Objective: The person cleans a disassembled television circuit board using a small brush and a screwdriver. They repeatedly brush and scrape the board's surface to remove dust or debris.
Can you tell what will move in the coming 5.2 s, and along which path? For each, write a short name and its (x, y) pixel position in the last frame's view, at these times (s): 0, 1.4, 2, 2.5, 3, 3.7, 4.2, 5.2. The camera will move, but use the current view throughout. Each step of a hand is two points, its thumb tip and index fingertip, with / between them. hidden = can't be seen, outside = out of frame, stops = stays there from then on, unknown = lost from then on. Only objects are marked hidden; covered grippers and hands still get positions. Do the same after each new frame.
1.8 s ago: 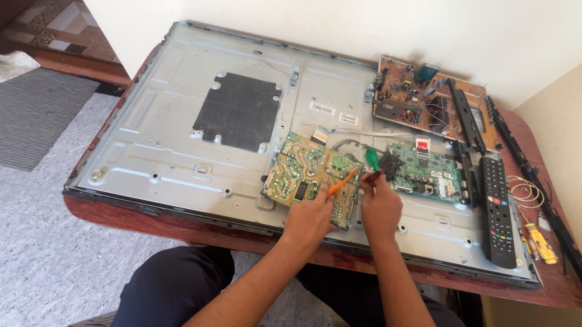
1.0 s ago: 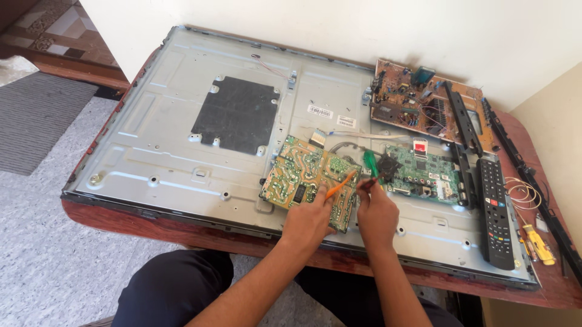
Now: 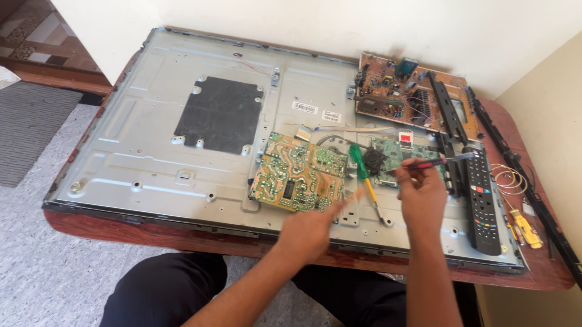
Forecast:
orange toothbrush: (338, 208) (320, 181) (316, 194) (320, 194) (320, 193) (254, 153) (245, 163) (315, 192)
red and black screwdriver: (426, 164) (395, 165) (385, 169) (361, 171) (356, 170) (383, 173) (369, 177) (366, 176)
yellow-green circuit board: (300, 178) (300, 178) (297, 184) (295, 184) (295, 184) (301, 185) (298, 188) (291, 192)
left hand: (321, 223)/(340, 199) (327, 218)/(325, 182) (301, 219)/(312, 202) (322, 242)/(318, 197) (323, 240)/(319, 195) (277, 172)/(258, 154) (262, 191)/(253, 176) (315, 247)/(316, 195)
right hand: (399, 167)/(404, 163) (376, 175)/(379, 169) (368, 179)/(370, 174) (350, 181)/(351, 175) (349, 174)/(350, 171) (362, 178)/(363, 173) (350, 181)/(351, 176) (352, 183)/(354, 178)

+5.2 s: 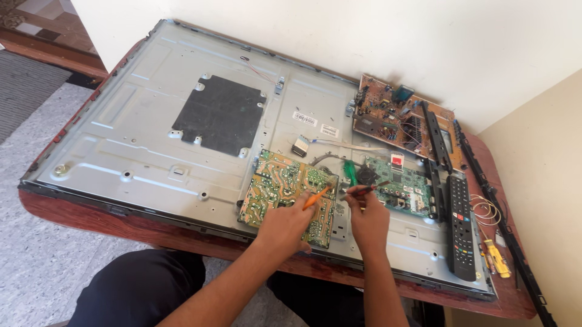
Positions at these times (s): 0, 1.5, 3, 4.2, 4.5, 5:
red and black screwdriver: (362, 191) (349, 176) (351, 175) (418, 188) (417, 187) (403, 185)
left hand: (306, 255)/(312, 204) (312, 250)/(312, 206) (311, 251)/(313, 207) (299, 207)/(313, 185) (309, 199)/(316, 185) (313, 196)/(308, 183)
right hand: (348, 196)/(350, 192) (342, 185)/(344, 181) (346, 179)/(347, 176) (393, 193)/(397, 187) (391, 193)/(394, 188) (380, 194)/(383, 187)

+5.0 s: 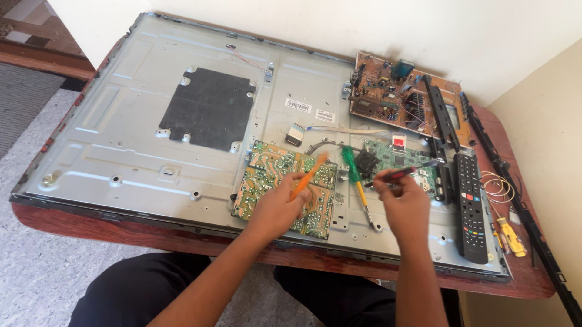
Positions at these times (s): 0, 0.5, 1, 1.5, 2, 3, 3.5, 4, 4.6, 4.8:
red and black screwdriver: (400, 174) (358, 176) (356, 180) (343, 182) (339, 184) (339, 184) (338, 183) (341, 182) (347, 176) (345, 174)
left hand: (305, 191)/(300, 177) (295, 198)/(314, 183) (299, 244)/(295, 186) (300, 243)/(298, 187) (313, 238)/(295, 187) stops
right hand: (376, 184)/(379, 176) (342, 188)/(344, 181) (341, 190)/(344, 185) (335, 191)/(338, 183) (334, 193)/(336, 186) (334, 191)/(335, 185) (335, 192)/(336, 187) (338, 187)/(339, 182) (338, 182)/(341, 176) (338, 182)/(339, 175)

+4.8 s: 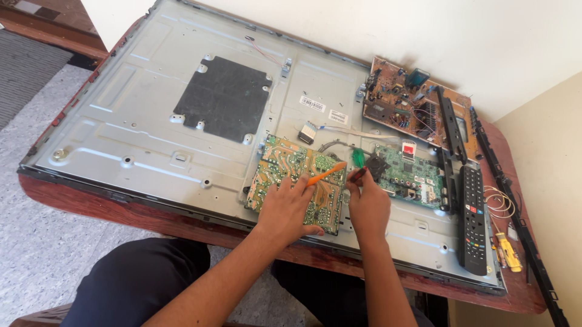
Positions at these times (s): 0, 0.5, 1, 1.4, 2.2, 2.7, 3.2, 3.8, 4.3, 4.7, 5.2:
orange toothbrush: (316, 179) (318, 180) (318, 179) (318, 177) (268, 146) (310, 129) (313, 136) (286, 178) (291, 174) stops
red and black screwdriver: (357, 175) (355, 172) (344, 172) (348, 170) (369, 191) (340, 229) (330, 216) (333, 198) (319, 194) (317, 192) (314, 186)
left hand: (322, 237)/(308, 185) (320, 236)/(308, 186) (320, 237)/(307, 187) (320, 236)/(307, 187) (280, 175)/(276, 149) (317, 160)/(317, 136) (313, 169)/(317, 143) (297, 225)/(290, 183) (297, 234)/(299, 186) stops
right hand: (351, 182)/(352, 175) (351, 182)/(353, 175) (341, 178)/(342, 172) (344, 177)/(347, 173) (357, 192)/(358, 189) (324, 228)/(327, 220) (315, 231)/(316, 222) (321, 207)/(321, 198) (312, 201)/(314, 195) (308, 199)/(310, 191) (310, 196)/(312, 188)

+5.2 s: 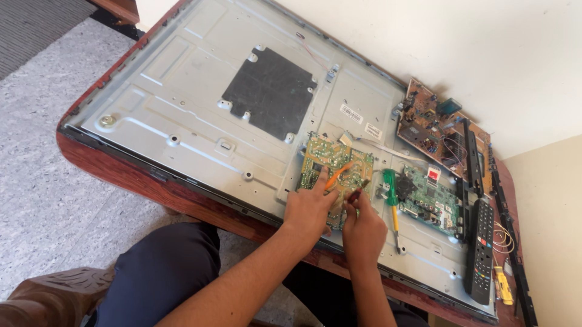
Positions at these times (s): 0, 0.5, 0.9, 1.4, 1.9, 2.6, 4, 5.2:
red and black screwdriver: (355, 196) (354, 193) (355, 196) (370, 202) (412, 211) (368, 208) (362, 205) (360, 205)
right hand: (349, 205)/(352, 198) (351, 203)/(352, 196) (350, 204)/(352, 196) (358, 206)/(363, 200) (390, 211)/(397, 208) (353, 214)/(358, 205) stops

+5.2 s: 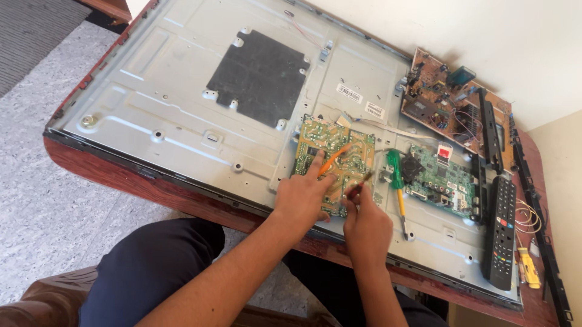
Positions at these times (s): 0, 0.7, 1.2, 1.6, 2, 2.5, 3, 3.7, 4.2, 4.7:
orange toothbrush: (327, 166) (326, 163) (325, 188) (308, 173) (308, 168) (305, 177) (323, 214) (329, 172) (381, 212) (378, 219)
red and black screwdriver: (356, 191) (483, 201) (480, 201) (467, 198) (445, 195) (439, 195) (444, 183) (402, 198) stops
left hand: (324, 224)/(334, 177) (315, 179)/(326, 155) (317, 201)/(325, 192) (302, 189)/(310, 182) (299, 182)/(307, 172) (302, 185)/(304, 182) (308, 216)/(326, 213) (327, 178)/(330, 171) (324, 195)/(318, 186) (293, 187)/(299, 149)
right hand: (348, 202)/(352, 195) (449, 201)/(462, 196) (450, 199)/(463, 198) (437, 198)/(448, 196) (418, 198)/(427, 193) (414, 199)/(423, 194) (423, 199)/(427, 183) (406, 214)/(409, 209) (389, 238)/(377, 203) (397, 236)/(387, 220)

